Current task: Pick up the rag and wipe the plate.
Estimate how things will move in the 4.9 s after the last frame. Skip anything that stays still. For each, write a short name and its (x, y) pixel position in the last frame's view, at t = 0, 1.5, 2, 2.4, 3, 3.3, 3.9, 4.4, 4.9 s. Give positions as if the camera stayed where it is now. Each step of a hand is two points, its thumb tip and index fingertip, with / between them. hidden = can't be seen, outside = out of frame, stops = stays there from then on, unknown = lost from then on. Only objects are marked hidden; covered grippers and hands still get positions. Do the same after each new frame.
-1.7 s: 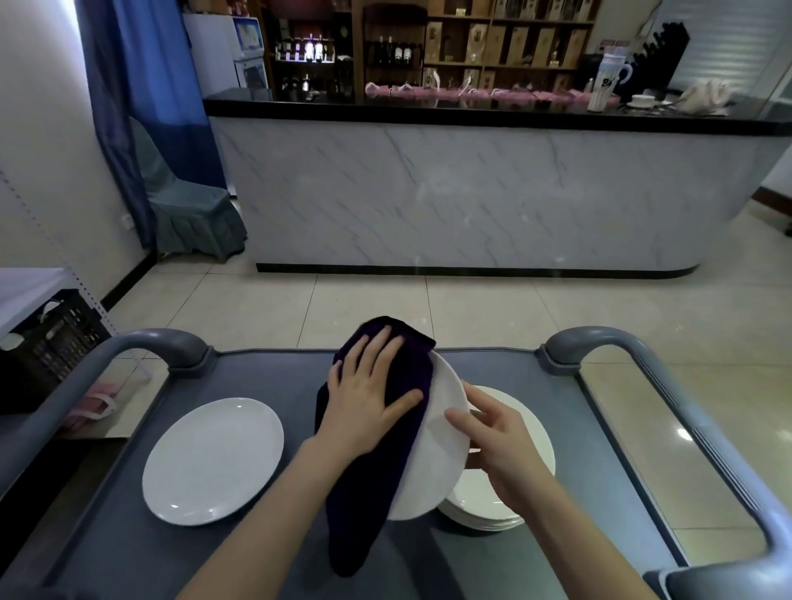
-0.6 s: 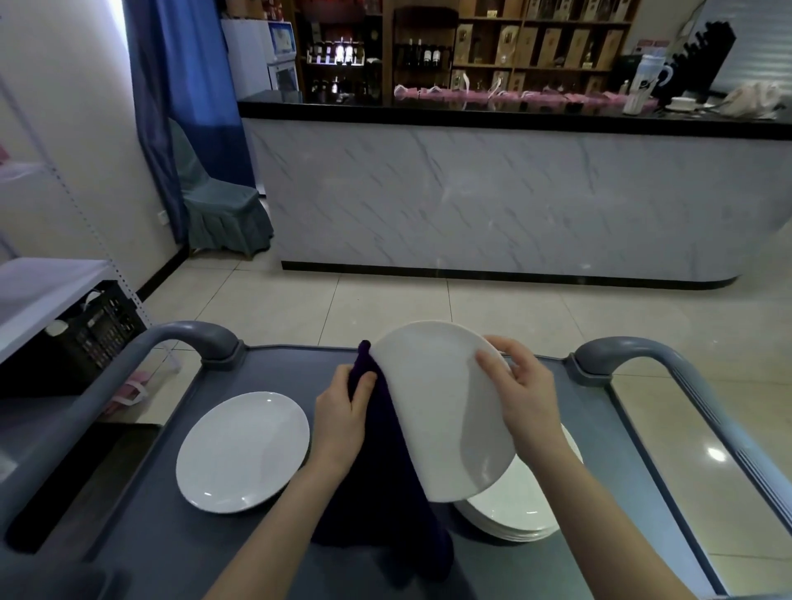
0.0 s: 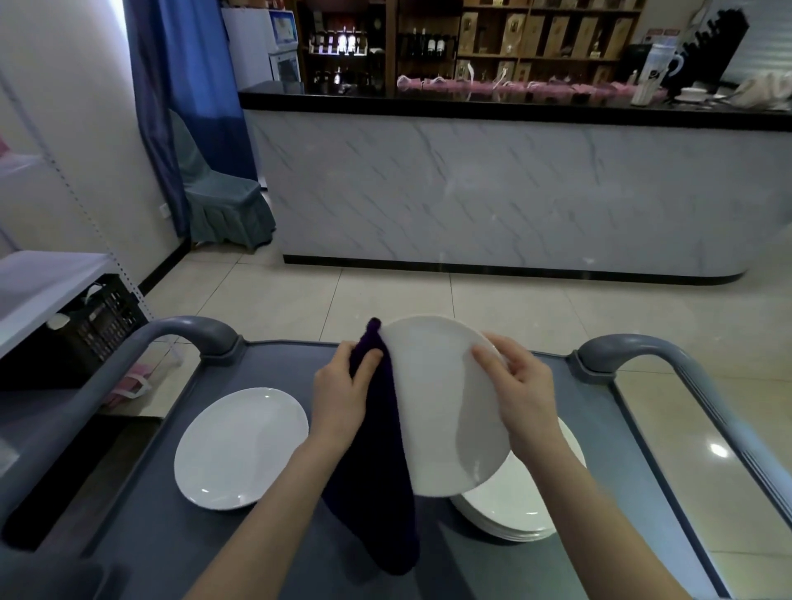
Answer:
dark purple and black rag: (371, 458) (376, 464) (356, 464) (392, 473) (369, 472) (371, 470) (357, 467) (347, 463) (389, 478)
round white plate: (437, 406) (429, 395) (441, 421) (424, 387) (423, 399) (424, 383) (424, 399) (431, 417) (409, 376)
left hand: (376, 348)/(373, 362) (356, 358)/(357, 366) (379, 354)/(375, 356) (345, 365)/(349, 372) (362, 359)/(345, 322) (361, 376)/(332, 332) (358, 370)/(345, 362) (378, 374)/(364, 357) (355, 380)/(334, 381)
right hand: (475, 345)/(466, 338) (488, 350)/(494, 393) (449, 346)/(456, 365) (485, 348)/(485, 386) (476, 346)/(481, 387) (474, 350)/(472, 364) (463, 344)/(472, 378) (460, 352)/(464, 376) (473, 357)/(454, 373)

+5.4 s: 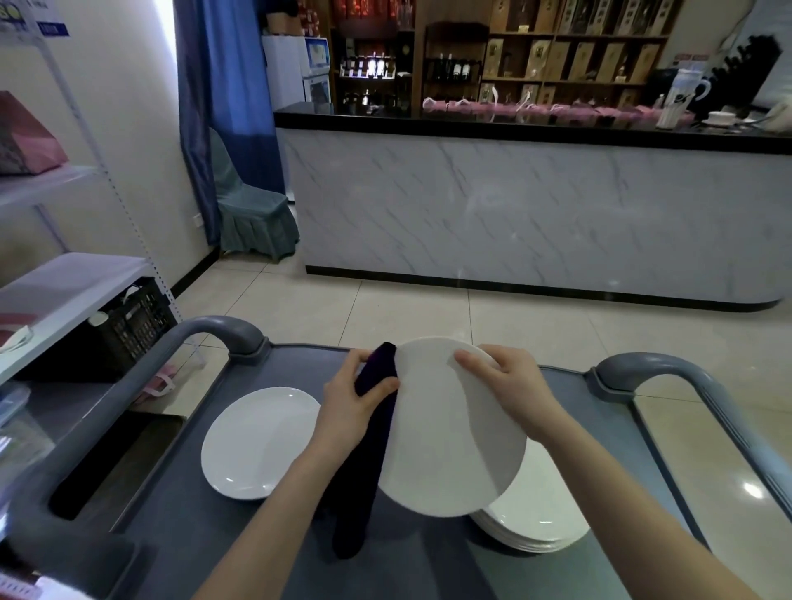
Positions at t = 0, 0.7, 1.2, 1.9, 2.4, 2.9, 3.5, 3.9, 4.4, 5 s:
dark purple and black rag: (363, 458) (363, 462) (395, 470) (403, 478) (377, 464) (374, 461) (387, 401) (406, 394) (400, 404) (410, 365)
round white plate: (445, 427) (448, 414) (426, 379) (429, 383) (413, 375) (415, 382) (449, 393) (456, 382) (466, 377) (462, 400)
left hand: (397, 376)/(385, 362) (395, 381)/(378, 364) (367, 383)/(349, 369) (377, 393)/(359, 387) (350, 378)/(343, 375) (334, 368)/(335, 372) (432, 384)/(433, 346) (464, 417)/(470, 372) (445, 430)/(442, 382) (437, 363)/(443, 330)
right hand: (458, 351)/(471, 381) (472, 345)/(470, 369) (482, 363)/(474, 373) (499, 373)/(481, 374) (432, 461)/(420, 402) (438, 419)/(421, 408) (462, 388)/(445, 386) (489, 381)/(469, 376) (500, 374)/(487, 367) (489, 392)/(472, 387)

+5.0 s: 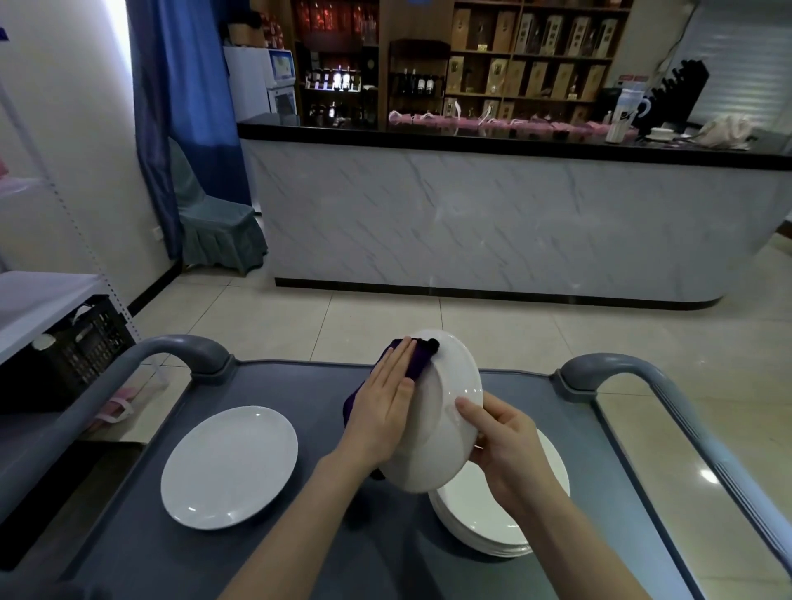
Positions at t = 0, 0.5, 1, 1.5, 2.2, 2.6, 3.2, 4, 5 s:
dark purple and black rag: (381, 377) (387, 418) (387, 382) (373, 514) (357, 494) stops
round white plate: (432, 411) (433, 384) (431, 419) (426, 396) (286, 421) (236, 445) (230, 463) stops
left hand: (407, 374)/(412, 341) (436, 432)/(439, 382) (422, 380)/(430, 345) (383, 450)/(394, 425) (233, 437)/(232, 420) (181, 481)/(170, 452) (170, 503)/(163, 476) (174, 502)/(162, 475) (448, 450)/(443, 430)
right hand: (458, 400)/(441, 397) (463, 382)/(448, 382) (456, 406)/(440, 401) (451, 391)/(440, 381) (314, 471)/(281, 456) (294, 436)/(303, 396) (292, 457)/(276, 432) (290, 456)/(287, 431) (537, 461)/(540, 440)

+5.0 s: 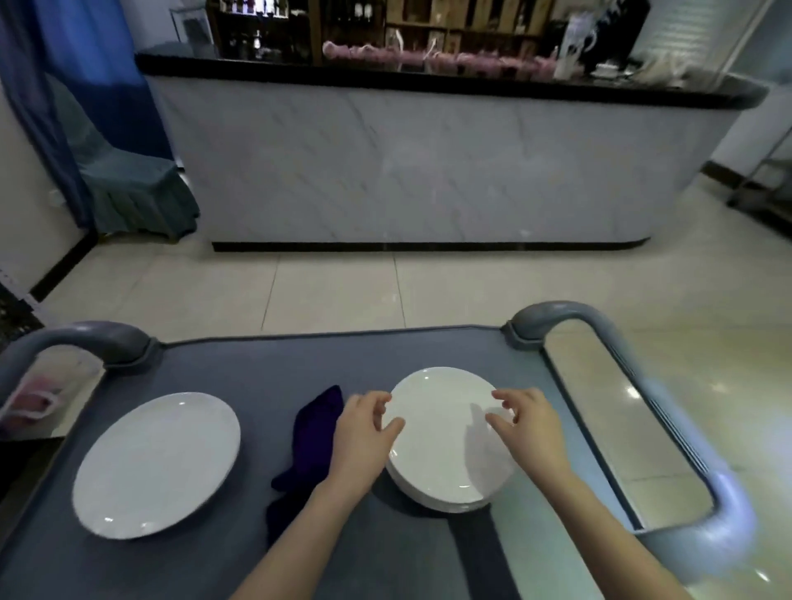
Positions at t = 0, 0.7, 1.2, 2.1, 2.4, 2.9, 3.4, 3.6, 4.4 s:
dark purple and black rag: (307, 455) (307, 455) (307, 455) (316, 477) (301, 460) (302, 464) (324, 422) (325, 434) (340, 429)
round white plate: (449, 433) (445, 430) (386, 406) (409, 411) (398, 409) (369, 401) (374, 400) (368, 403) (386, 381)
left hand: (400, 419)/(394, 398) (389, 434)/(388, 407) (323, 424)/(319, 400) (324, 408)/(320, 404) (286, 372)/(285, 377) (350, 401)/(351, 389) (358, 444)/(363, 393) (401, 457)/(405, 401) (393, 451)/(394, 391)
right hand: (489, 418)/(492, 396) (499, 430)/(503, 407) (439, 404)/(434, 373) (449, 398)/(442, 380) (438, 392)/(432, 371) (413, 389)/(406, 368) (423, 395)/(415, 376) (417, 401)/(407, 382) (436, 383)/(429, 363)

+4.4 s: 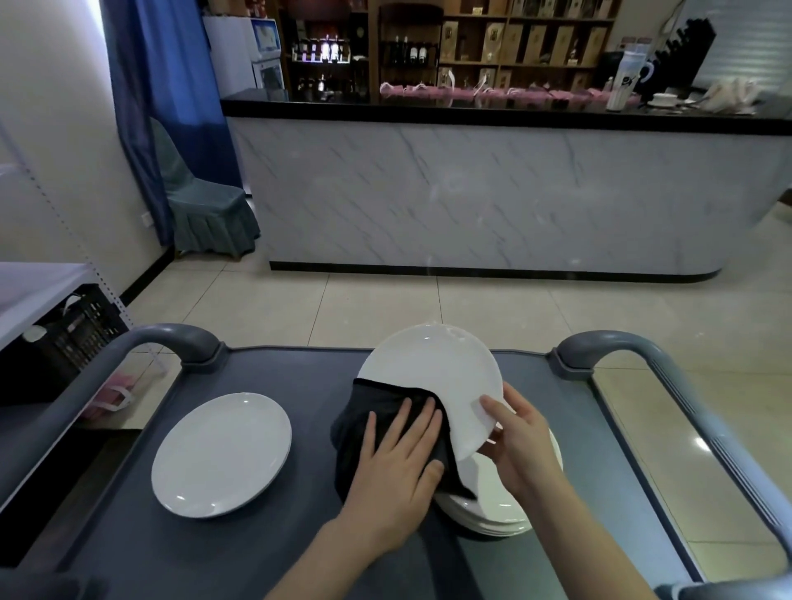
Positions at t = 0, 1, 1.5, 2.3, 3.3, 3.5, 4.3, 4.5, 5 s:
dark purple and black rag: (386, 435) (366, 440) (399, 466) (370, 457) (358, 466) (370, 471) (372, 478) (367, 466) (355, 475)
round white plate: (429, 396) (413, 404) (430, 455) (425, 420) (415, 443) (421, 467) (425, 466) (421, 445) (412, 422)
left hand: (435, 460)/(438, 404) (445, 435)/(449, 385) (407, 378)/(411, 371) (351, 371)/(351, 396) (368, 376)/(357, 393) (399, 392)/(390, 397) (399, 385)/(386, 395) (378, 371)/(370, 383) (350, 373)/(349, 388)
right hand: (478, 400)/(473, 380) (455, 407)/(448, 381) (453, 411)/(430, 388) (467, 362)/(455, 361) (439, 380)/(440, 369) (410, 385)/(411, 396) (419, 378)/(419, 392) (441, 363)/(437, 380) (464, 364)/(450, 376)

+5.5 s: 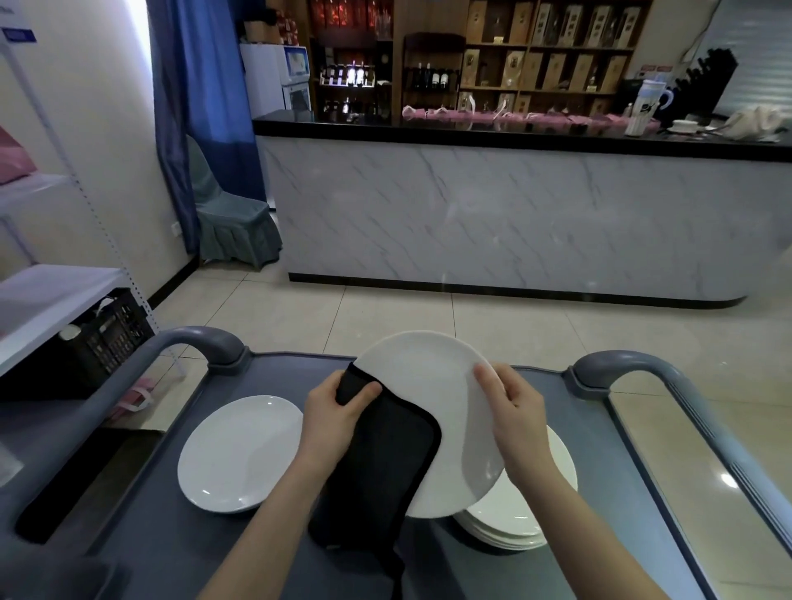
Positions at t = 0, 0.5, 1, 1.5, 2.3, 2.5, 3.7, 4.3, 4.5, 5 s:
round white plate: (428, 423) (435, 458) (437, 457) (423, 417) (429, 421) (439, 434) (433, 455) (438, 447) (438, 458) (430, 425)
left hand: (377, 383)/(372, 381) (400, 392)/(391, 398) (406, 389)/(393, 393) (370, 381)/(367, 387) (378, 387)/(373, 383) (392, 380)/(387, 376) (398, 393)/(403, 354) (396, 392)/(382, 378) (409, 391)/(400, 375) (372, 391)/(365, 353)
right hand: (478, 366)/(470, 383) (437, 382)/(450, 408) (445, 383)/(450, 403) (480, 375)/(470, 400) (488, 373)/(480, 407) (470, 367)/(470, 393) (442, 375)/(447, 397) (462, 379)/(465, 401) (447, 378)/(467, 407) (469, 370)/(473, 370)

